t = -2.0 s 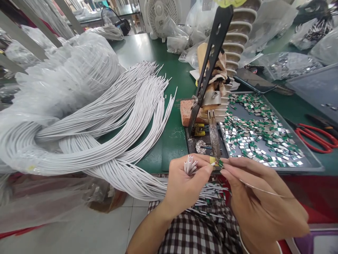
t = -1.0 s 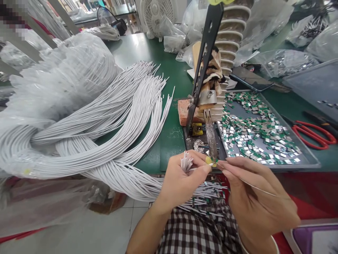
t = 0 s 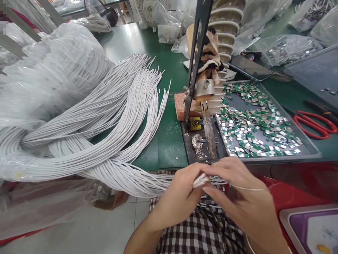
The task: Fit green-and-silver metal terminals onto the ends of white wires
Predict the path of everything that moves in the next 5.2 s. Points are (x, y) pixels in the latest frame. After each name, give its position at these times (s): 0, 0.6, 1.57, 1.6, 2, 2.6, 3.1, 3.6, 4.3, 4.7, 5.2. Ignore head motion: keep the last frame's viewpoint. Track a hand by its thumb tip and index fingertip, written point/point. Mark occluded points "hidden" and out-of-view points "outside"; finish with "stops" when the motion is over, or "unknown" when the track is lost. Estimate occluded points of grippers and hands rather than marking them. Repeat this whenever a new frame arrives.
bunch of white wires: (201, 181) (188, 176) (192, 165) (192, 165) (189, 167) (186, 165) (189, 162) (185, 156) (187, 171) (200, 184) (192, 180)
thin silver solder wire: (248, 188) (254, 187) (257, 172) (257, 172) (266, 174) (262, 183) (258, 174) (261, 184) (258, 175) (249, 196) (244, 173)
green-and-silver terminal: hidden hidden (214, 161) (214, 161) (217, 163) (215, 161) (211, 159) (211, 156) (218, 167) hidden hidden
left hand: (208, 178)/(215, 179) (210, 172)/(210, 186) (205, 161)/(211, 173) (205, 162)/(211, 173) (202, 162)/(209, 174) (202, 161)/(209, 175) (209, 167)/(206, 177) (208, 162)/(199, 170) (203, 165)/(211, 178) (207, 183)/(220, 177) (215, 179)/(211, 187)
right hand: (209, 177)/(208, 177) (216, 178)/(211, 182) (219, 160)/(214, 160) (219, 160)/(214, 160) (234, 163)/(220, 157) (225, 168)/(220, 165) (225, 162)/(214, 160) (220, 163)/(219, 160) (225, 166)/(224, 167) (207, 181)/(204, 183) (220, 170)/(217, 183)

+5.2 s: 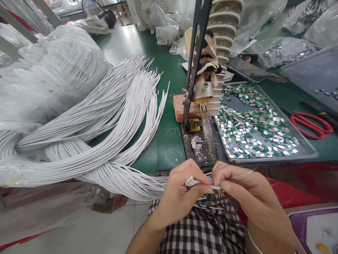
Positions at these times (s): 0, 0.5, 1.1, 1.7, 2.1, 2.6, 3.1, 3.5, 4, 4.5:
bunch of white wires: (192, 182) (190, 175) (186, 167) (186, 168) (187, 167) (187, 170) (187, 164) (185, 164) (192, 175) (179, 186)
thin silver solder wire: (244, 174) (265, 137) (261, 175) (273, 189) (262, 185) (261, 171) (258, 181) (261, 184) (260, 175) (238, 200)
left hand: (215, 181)/(211, 188) (212, 174)/(213, 179) (206, 163)/(209, 172) (203, 163)/(208, 174) (203, 162)/(209, 173) (204, 165)/(208, 174) (203, 163)/(204, 173) (204, 163)/(206, 174) (204, 168)/(213, 181) (187, 174)/(204, 164)
right hand: (220, 172)/(217, 184) (238, 132)/(234, 137) (215, 162)/(217, 164) (239, 170)/(226, 160) (222, 164)/(221, 161) (228, 162)/(219, 169) (227, 165)/(224, 161) (221, 165)/(222, 162) (221, 165)/(222, 165) (199, 187)/(195, 189)

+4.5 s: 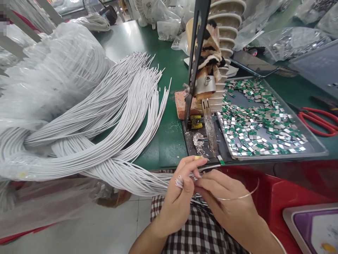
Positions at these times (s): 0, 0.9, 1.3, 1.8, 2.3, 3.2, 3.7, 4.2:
bunch of white wires: (180, 183) (187, 174) (190, 167) (191, 162) (187, 163) (194, 162) (186, 156) (197, 168)
thin silver solder wire: (240, 198) hidden hidden (260, 172) (273, 179) (252, 169) (261, 182) (279, 207)
green-and-silver terminal: hidden hidden (240, 141) (217, 159) (220, 162) (217, 160) (214, 155) (221, 163)
left hand: (188, 170)/(206, 161) (208, 172)/(214, 180) (209, 165)/(213, 171) (209, 161)/(212, 168) (208, 162)/(210, 169) (210, 164)/(211, 174) (211, 159)/(207, 166) (216, 174)/(215, 181)
right hand: (201, 184)/(196, 186) (241, 140)/(233, 142) (239, 135)/(234, 140) (221, 156)/(217, 156) (234, 163)/(224, 156) (222, 159)/(215, 164) (224, 163)/(223, 159) (232, 177)/(224, 167)

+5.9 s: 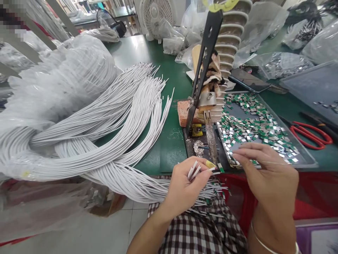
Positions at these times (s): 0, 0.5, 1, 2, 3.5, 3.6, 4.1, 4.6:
bunch of white wires: (193, 171) (191, 168) (188, 168) (192, 172) (189, 169) (190, 169) (214, 199) (204, 192)
thin silver solder wire: (267, 162) (258, 179) (257, 183) (256, 176) (253, 185) (253, 184) (273, 213) (265, 193)
green-and-silver terminal: (231, 154) (217, 163) (219, 166) (219, 169) (211, 163) (211, 161) (221, 168) (221, 167)
left hand: (207, 170)/(208, 180) (209, 166)/(210, 174) (207, 167)/(209, 175) (210, 170)/(211, 177) (208, 168)/(207, 178) (207, 169)/(206, 179) (220, 196)/(228, 205) (216, 185)/(222, 198)
right hand: (235, 151)/(233, 151) (218, 166)/(218, 165) (226, 172)/(222, 167) (228, 166)/(220, 171) (223, 172)/(223, 167) (224, 174)/(223, 170) (225, 191)/(221, 192) (229, 186)/(226, 197)

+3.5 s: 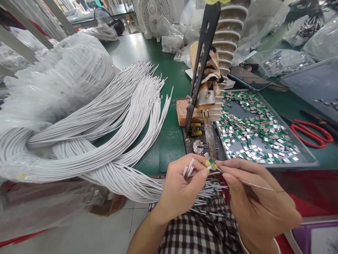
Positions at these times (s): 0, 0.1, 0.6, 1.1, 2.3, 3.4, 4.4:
bunch of white wires: (189, 169) (189, 169) (213, 199) (204, 192) (191, 173) (189, 170) (188, 166)
thin silver solder wire: (254, 185) (253, 184) (274, 214) (266, 194) (261, 172) (260, 188) (257, 186)
green-and-silver terminal: (210, 163) (210, 160) (220, 168) (221, 167) hidden hidden hidden
left hand: (207, 167)/(206, 178) (206, 169)/(205, 179) (219, 196)/(228, 205) (215, 185)/(221, 198) (209, 168)/(216, 179) (205, 165)/(213, 177) (209, 168)/(209, 179)
right hand: (223, 172)/(222, 167) (223, 174)/(223, 170) (224, 192)/(220, 192) (229, 186)/(225, 197) (224, 164)/(224, 163) (222, 170)/(220, 167) (225, 170)/(223, 169)

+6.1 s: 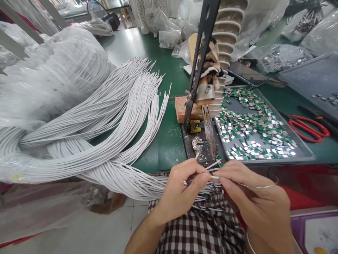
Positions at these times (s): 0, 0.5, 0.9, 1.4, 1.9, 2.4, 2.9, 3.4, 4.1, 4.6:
bunch of white wires: (186, 183) (190, 182) (189, 179) (188, 172) (188, 169) (185, 169) (184, 172) (185, 167) (187, 172) (199, 184)
thin silver solder wire: (257, 187) hidden hidden hidden (258, 172) (254, 179) (262, 178) (256, 176) (260, 179) (261, 199)
green-and-silver terminal: hidden hidden hidden (231, 146) (215, 159) (216, 161) (216, 163) (208, 157) (212, 161) (221, 164)
left hand: (211, 171)/(211, 185) (215, 177)/(221, 179) (215, 177)/(220, 178) (206, 167)/(210, 176) (206, 164)/(211, 174) (205, 164)/(208, 174) (205, 166)/(208, 176) (208, 164)/(208, 174) (208, 171)/(209, 181) (214, 184)/(218, 170)
right hand: (218, 177)/(213, 180) (235, 146)/(239, 149) (235, 138)/(237, 145) (230, 145)/(228, 145) (218, 159)/(215, 158) (222, 166)/(219, 166) (228, 168)/(219, 171) (226, 164)/(219, 161) (227, 163)/(220, 158) (211, 178)/(213, 179)

